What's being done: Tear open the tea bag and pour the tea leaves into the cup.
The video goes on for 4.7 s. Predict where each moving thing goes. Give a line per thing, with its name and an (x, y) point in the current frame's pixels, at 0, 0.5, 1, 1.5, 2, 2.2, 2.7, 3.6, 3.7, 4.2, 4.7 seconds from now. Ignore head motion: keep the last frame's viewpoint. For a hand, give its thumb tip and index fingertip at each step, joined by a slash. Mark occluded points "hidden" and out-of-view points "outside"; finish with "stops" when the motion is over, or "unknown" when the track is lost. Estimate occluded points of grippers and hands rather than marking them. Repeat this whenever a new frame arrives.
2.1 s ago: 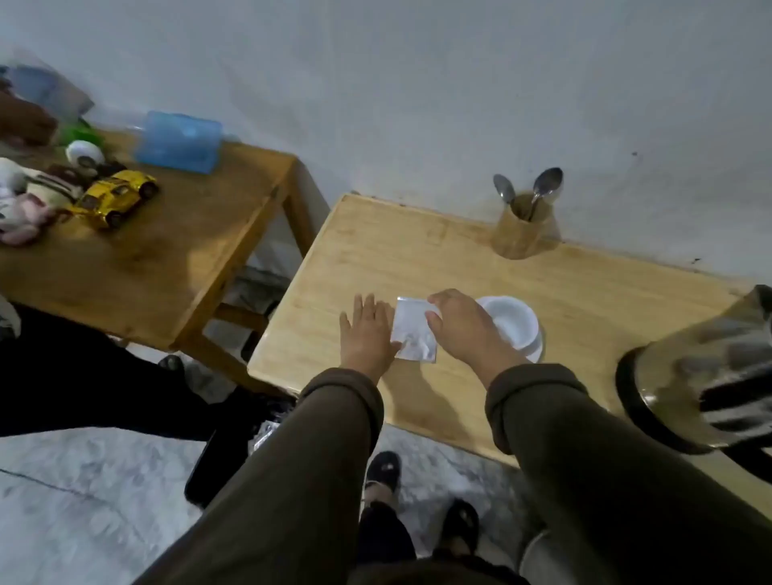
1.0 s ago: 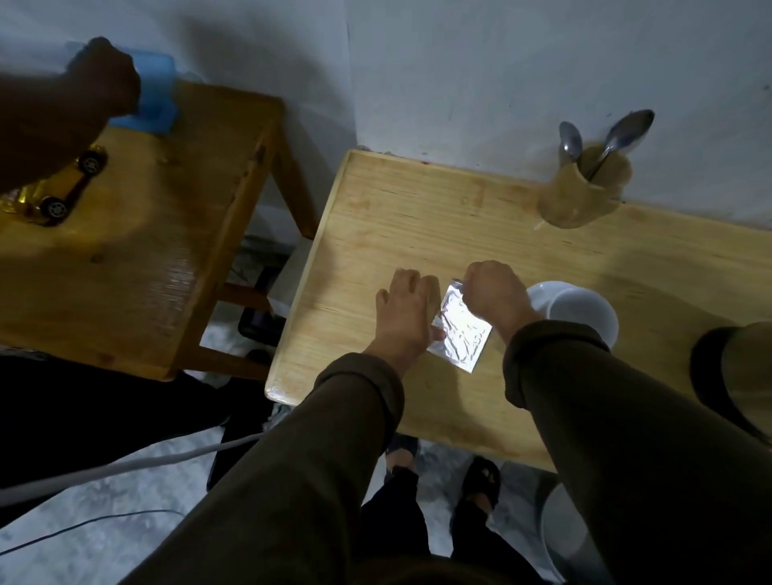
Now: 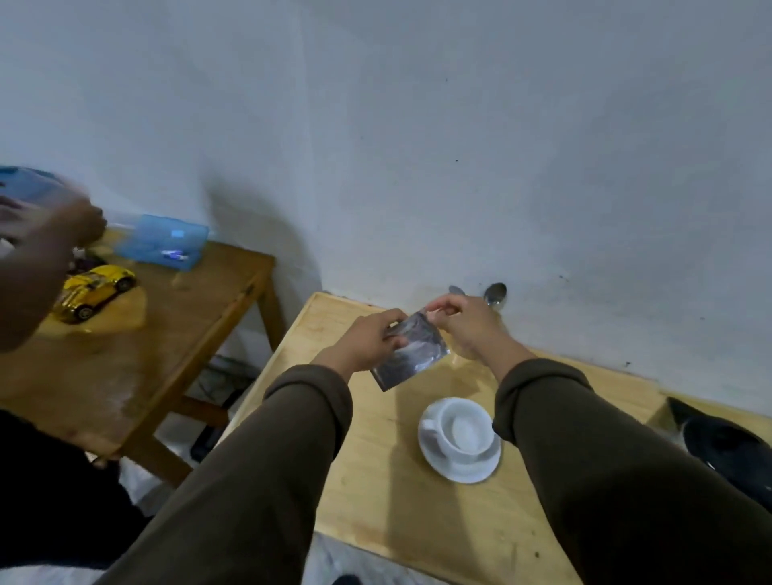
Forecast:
silver foil tea sachet: (409, 351) (426, 357) (431, 362) (426, 364) (438, 374) (453, 401) (475, 425) (461, 441) (461, 440) (463, 418) (472, 404)
left hand: (404, 340)/(406, 331) (429, 319)/(433, 326) (433, 317)/(444, 325) (422, 321)/(437, 324) (423, 345)/(437, 351) (445, 372)/(453, 383) (454, 395)/(466, 401) (446, 400)/(444, 411) (443, 399)/(444, 407) (449, 390)/(448, 407) (425, 390)/(442, 382)
right hand: (430, 317)/(428, 312) (437, 323)/(441, 322) (442, 319)/(444, 321) (436, 327)/(435, 328) (450, 373)/(447, 374) (473, 409)/(470, 410) (498, 440)/(497, 444) (473, 458)/(471, 432) (466, 468)/(464, 422) (477, 428)/(473, 419) (486, 409)/(488, 405)

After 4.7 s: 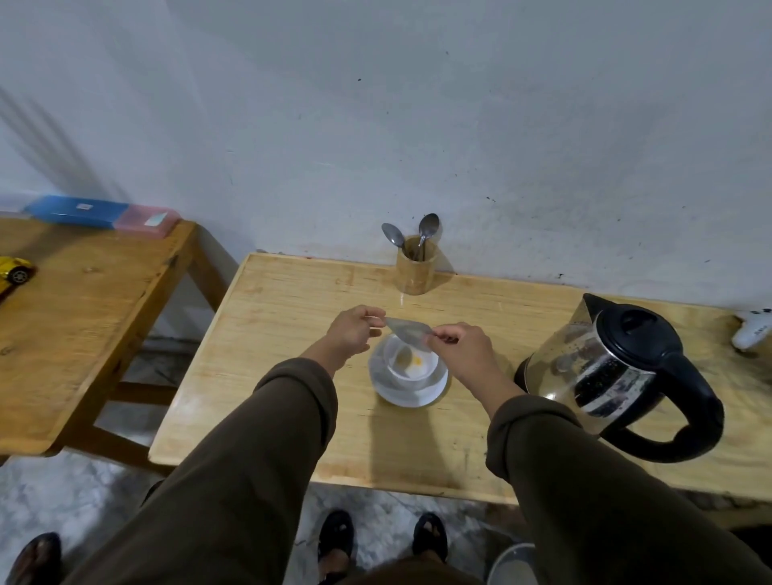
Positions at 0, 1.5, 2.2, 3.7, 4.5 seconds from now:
silver foil tea sachet: (410, 333) (413, 333) (411, 334) (355, 331) (337, 379)
left hand: (365, 328)/(383, 318) (398, 332)/(403, 332) (398, 333)/(405, 332) (314, 341)/(332, 330) (339, 406)/(324, 379)
right hand: (423, 335)/(426, 331) (426, 337)/(434, 339) (416, 342)/(431, 350) (357, 353)/(366, 336) (351, 373)/(356, 379)

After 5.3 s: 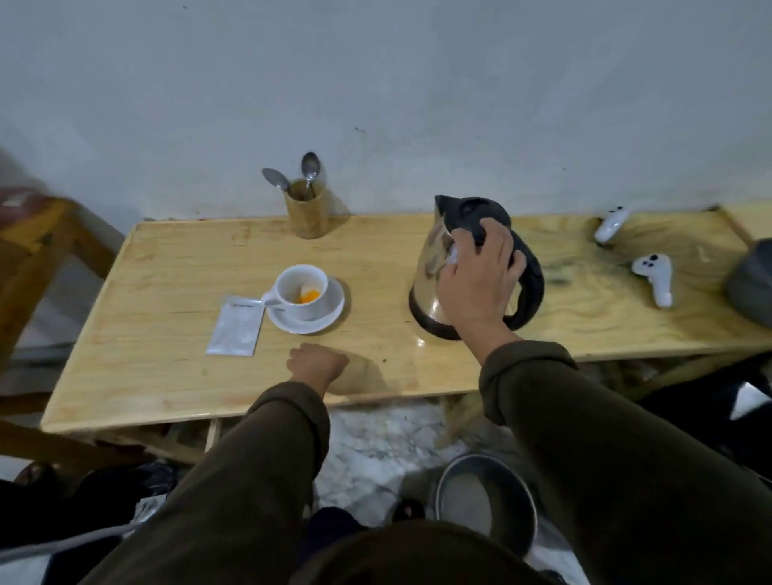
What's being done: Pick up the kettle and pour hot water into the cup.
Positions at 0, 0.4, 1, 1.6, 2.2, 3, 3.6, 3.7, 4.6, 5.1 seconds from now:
steel electric kettle with black handle: (461, 268) (460, 270) (426, 264) (398, 274) (395, 275) (396, 273) (398, 272) (398, 272) (403, 271) (449, 262)
left hand: (346, 354)/(311, 350) (346, 362)/(296, 335) (317, 309)/(260, 299) (299, 302)/(258, 290) (302, 301)/(259, 293) (302, 301)/(260, 294) (302, 301)/(258, 294) (303, 300)/(259, 294) (306, 300)/(255, 297) (324, 329)/(284, 330)
right hand: (459, 261)/(461, 234) (516, 283)/(525, 270) (482, 234)/(475, 220) (417, 222)/(413, 215) (404, 218)/(400, 212) (400, 212)/(396, 205) (399, 208)/(396, 200) (399, 209)/(396, 201) (426, 218)/(423, 211) (504, 245)/(501, 231)

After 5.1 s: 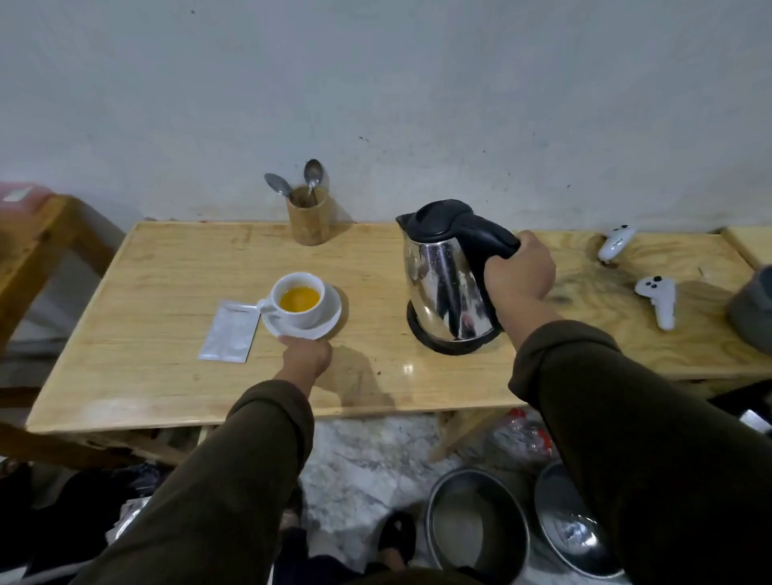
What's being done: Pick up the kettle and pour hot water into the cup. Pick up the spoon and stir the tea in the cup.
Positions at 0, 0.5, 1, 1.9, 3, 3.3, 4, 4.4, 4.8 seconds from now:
steel electric kettle with black handle: (449, 277) (463, 277) (466, 282) (455, 270) stops
metal spoon: (287, 193) (287, 193) (287, 193) (287, 193) (287, 193) (289, 193) (294, 194) (301, 248) (304, 259)
left hand: (319, 339)/(278, 338) (326, 352)/(285, 340) (320, 362)/(289, 349) (269, 347)/(251, 336) (268, 321)/(266, 330) (268, 321)/(268, 330) (269, 312)/(266, 323) (269, 303)/(272, 300) (264, 298)/(276, 314)
right hand: (505, 263)/(503, 249) (519, 293)/(518, 275) (519, 305)/(524, 292) (375, 317)/(375, 316) (290, 195)/(291, 199) (293, 190)/(296, 196) (289, 177)/(284, 173) (302, 244)/(285, 235) (296, 250)/(296, 266)

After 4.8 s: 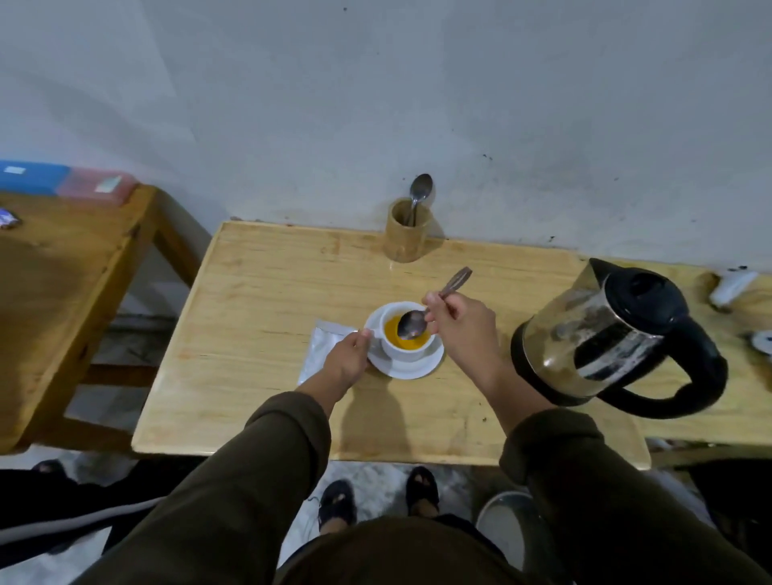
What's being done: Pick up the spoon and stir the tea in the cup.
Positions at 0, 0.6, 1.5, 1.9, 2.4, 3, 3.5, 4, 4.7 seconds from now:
metal spoon: (435, 302) (422, 316) (420, 315) (426, 315) (424, 319) (426, 319) (425, 321) (421, 320) (421, 311)
right hand: (433, 294)/(425, 307) (423, 307)/(417, 308) (422, 312)/(413, 312) (429, 305)/(422, 311) (424, 307)/(420, 316) (429, 308)/(423, 313) (428, 309)/(424, 318) (419, 307)/(419, 315) (424, 301)/(416, 304)

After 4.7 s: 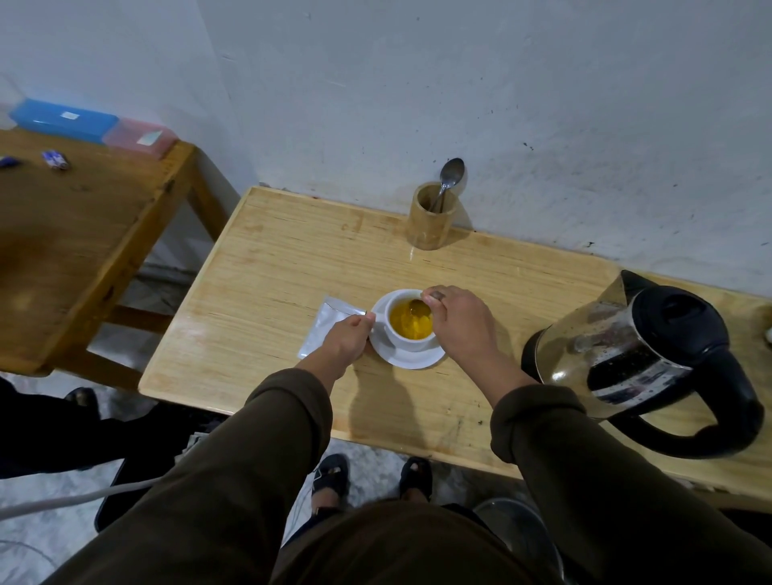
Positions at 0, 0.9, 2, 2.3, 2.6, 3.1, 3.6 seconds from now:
metal spoon: (428, 302) (415, 313) (424, 386) (456, 383) (470, 373) stops
right hand: (432, 292)/(424, 294) (414, 309)/(408, 311) (423, 404)/(430, 392) (450, 404)/(450, 400) (468, 389)/(465, 385) (464, 378)/(471, 384) (480, 361)/(475, 367)

